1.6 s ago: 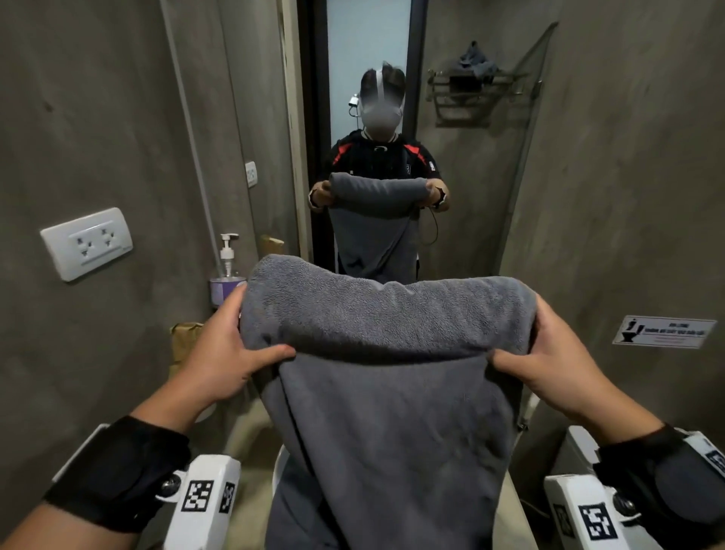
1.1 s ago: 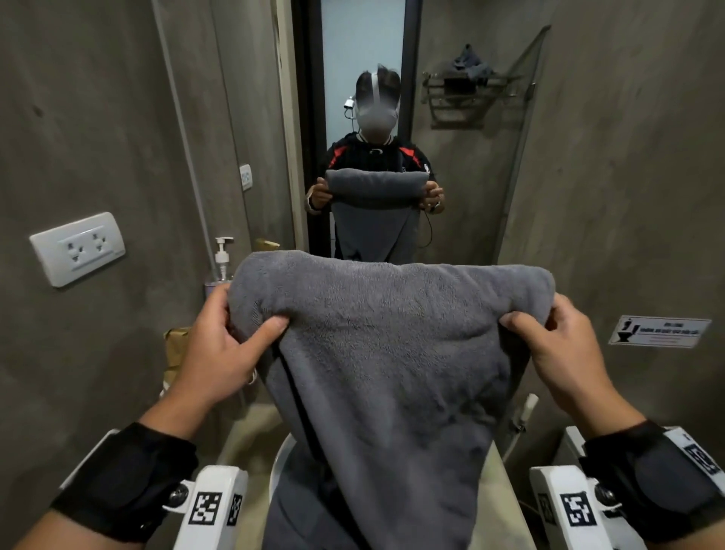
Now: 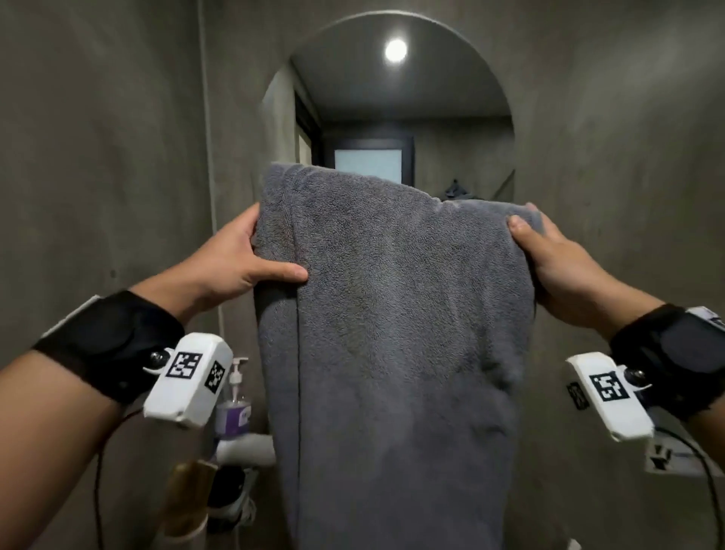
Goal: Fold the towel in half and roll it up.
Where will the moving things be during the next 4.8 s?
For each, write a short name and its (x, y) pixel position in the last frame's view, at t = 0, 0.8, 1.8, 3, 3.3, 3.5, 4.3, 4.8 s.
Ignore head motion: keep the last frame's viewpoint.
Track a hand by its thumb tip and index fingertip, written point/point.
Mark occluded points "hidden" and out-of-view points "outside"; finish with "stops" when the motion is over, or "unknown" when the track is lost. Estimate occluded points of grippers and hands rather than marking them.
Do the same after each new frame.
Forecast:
gray towel: (397, 318) (385, 421) (372, 518) (384, 509) (390, 526) (381, 527) (378, 497) (375, 502)
left hand: (301, 279)/(298, 215) (280, 416)/(288, 363) (261, 459)/(259, 433) (274, 442)/(274, 443) (259, 458)/(270, 456) (274, 493)/(271, 465) (268, 445)/(268, 439) (281, 484)/(269, 448)
right hand: (511, 217)/(523, 201) (488, 415)/(496, 329) (487, 483)/(479, 468) (500, 506)/(476, 439) (505, 505)/(477, 459) (484, 514)/(467, 459) (478, 447)/(470, 451) (465, 487)/(458, 433)

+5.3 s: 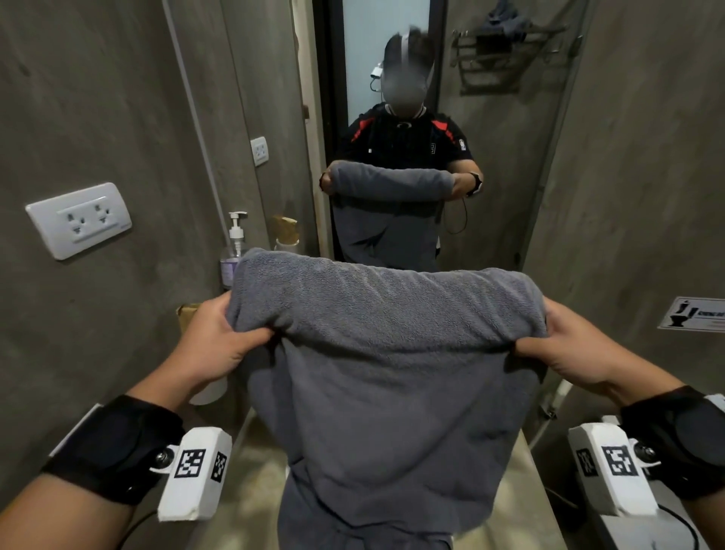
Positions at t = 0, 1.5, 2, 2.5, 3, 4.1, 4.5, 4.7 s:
left hand: (272, 335)/(269, 303) (277, 323)/(278, 306) (257, 309)/(261, 297) (264, 328)/(262, 300) (284, 347)/(276, 312) (255, 328)/(256, 302) (267, 339)/(257, 309) (259, 347)/(268, 327)
right hand: (515, 352)/(490, 299) (521, 342)/(509, 291) (510, 318)/(506, 292) (513, 288)/(520, 262) (509, 361)/(497, 291) (534, 293)/(495, 299) (497, 351)/(493, 305) (517, 345)/(502, 307)

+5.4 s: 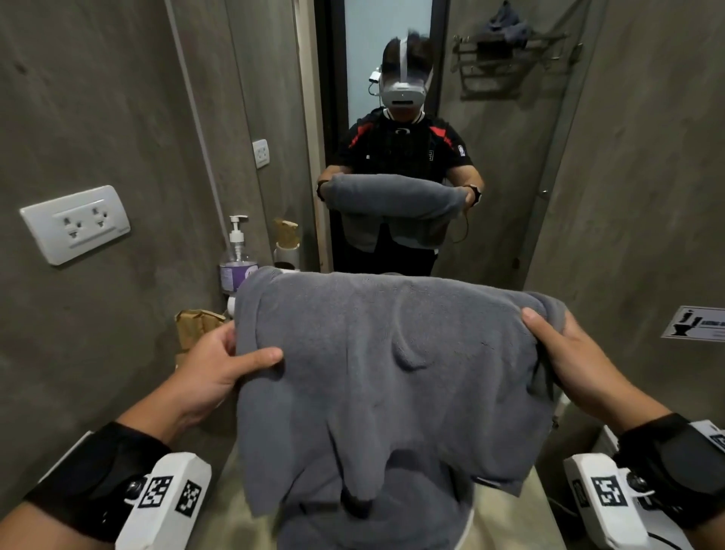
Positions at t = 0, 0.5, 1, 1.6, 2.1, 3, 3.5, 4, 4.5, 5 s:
gray towel: (397, 357) (382, 362) (389, 354) (390, 359) (397, 361) (394, 355) (390, 361) (378, 345) (385, 366) (384, 378)
left hand: (278, 351)/(272, 325) (248, 335)/(247, 315) (253, 343)/(259, 323) (257, 328)/(259, 315) (267, 352)/(267, 334) (266, 337)/(267, 315) (281, 363)/(281, 336) (293, 300)/(277, 275) (368, 323)/(375, 273) (372, 349)/(394, 285)
right hand: (525, 306)/(522, 295) (509, 384)/(493, 331) (520, 345)/(505, 340) (529, 323)/(506, 350) (535, 376)/(523, 372) (516, 363)/(504, 335) (509, 354)/(493, 351) (481, 393)/(466, 389) (451, 437)/(460, 366) (398, 426)/(394, 379)

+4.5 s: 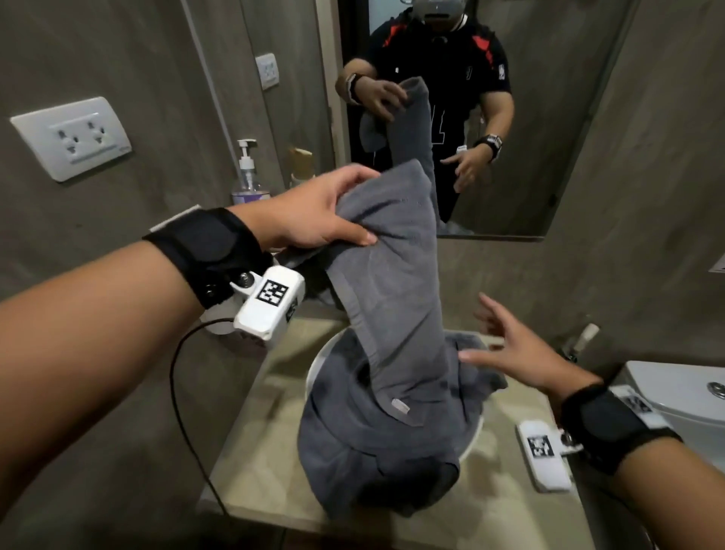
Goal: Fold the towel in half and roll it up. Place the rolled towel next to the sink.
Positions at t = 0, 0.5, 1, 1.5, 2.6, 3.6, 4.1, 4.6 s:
gray towel: (391, 284) (378, 282) (324, 242) (2, 315) (169, 360) (128, 510) stops
gray towel: (379, 448) (379, 448) (379, 448) (379, 448) (379, 448) (379, 448) (377, 406) (388, 416)
left hand: (375, 241)/(384, 189) (380, 269)/(406, 203) (356, 358)/(336, 315) (269, 443)/(254, 383) (238, 489)/(234, 444) (332, 462)/(326, 441) (368, 469)/(342, 452) (348, 385)/(353, 387)
right hand: (459, 358)/(475, 294) (407, 347)/(405, 305) (381, 242)/(391, 259) (272, 336)/(316, 330) (262, 419)/(259, 410) (384, 422)/(381, 415) (410, 342)/(415, 345) (396, 369)/(400, 347)

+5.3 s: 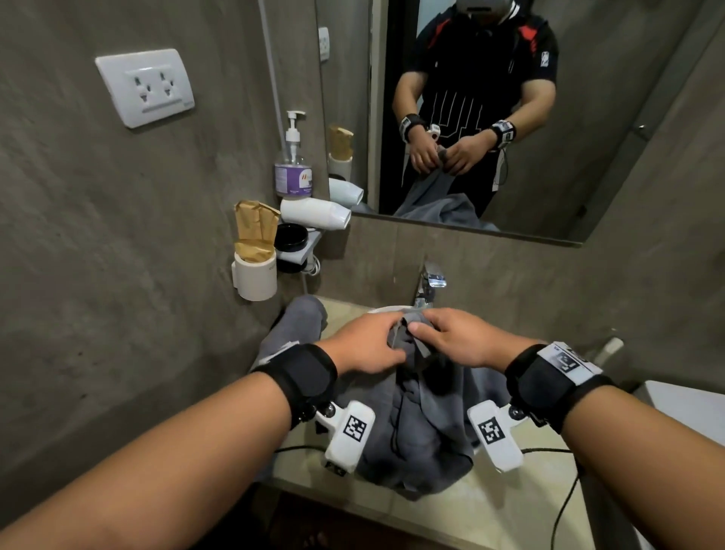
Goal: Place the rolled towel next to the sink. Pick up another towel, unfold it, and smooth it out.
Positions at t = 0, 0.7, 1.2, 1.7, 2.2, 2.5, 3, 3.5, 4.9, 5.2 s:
gray towel: (417, 403) (404, 302) (400, 358) (418, 372) (402, 386) (417, 373) (433, 376) (415, 363) outside outside
left hand: (410, 354)/(414, 329) (374, 227)/(374, 231) (430, 237)/(421, 229) (379, 321)/(375, 318) (401, 323)/(417, 295) (348, 348)/(344, 348) (389, 351)/(383, 330) (362, 231)/(365, 239) unknown
right hand: (411, 322)/(413, 332) (522, 216)/(504, 213) (427, 256)/(435, 256) (465, 311)/(476, 278) (415, 308)/(416, 302) (452, 281)/(462, 287) (462, 288)/(473, 296) (523, 253)/(515, 254) unknown

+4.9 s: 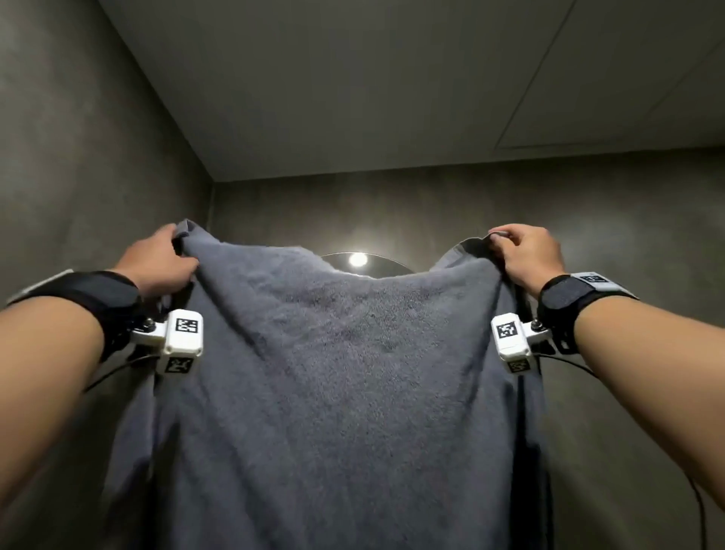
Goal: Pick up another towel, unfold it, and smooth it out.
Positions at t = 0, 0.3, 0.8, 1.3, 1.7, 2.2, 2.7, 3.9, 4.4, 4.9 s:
gray towel: (346, 408) (330, 390) (334, 408) (359, 469) outside outside outside outside outside outside
left hand: (192, 262)/(186, 235) (184, 270)/(144, 234) (202, 288)/(170, 247) (229, 276)/(214, 270) outside/(338, 545) outside outside outside outside (243, 536)/outside
right hand: (495, 235)/(490, 234) (490, 229)/(486, 227) (480, 227)/(475, 226) (479, 263)/(473, 264) outside outside outside outside outside (462, 504)/(458, 516)

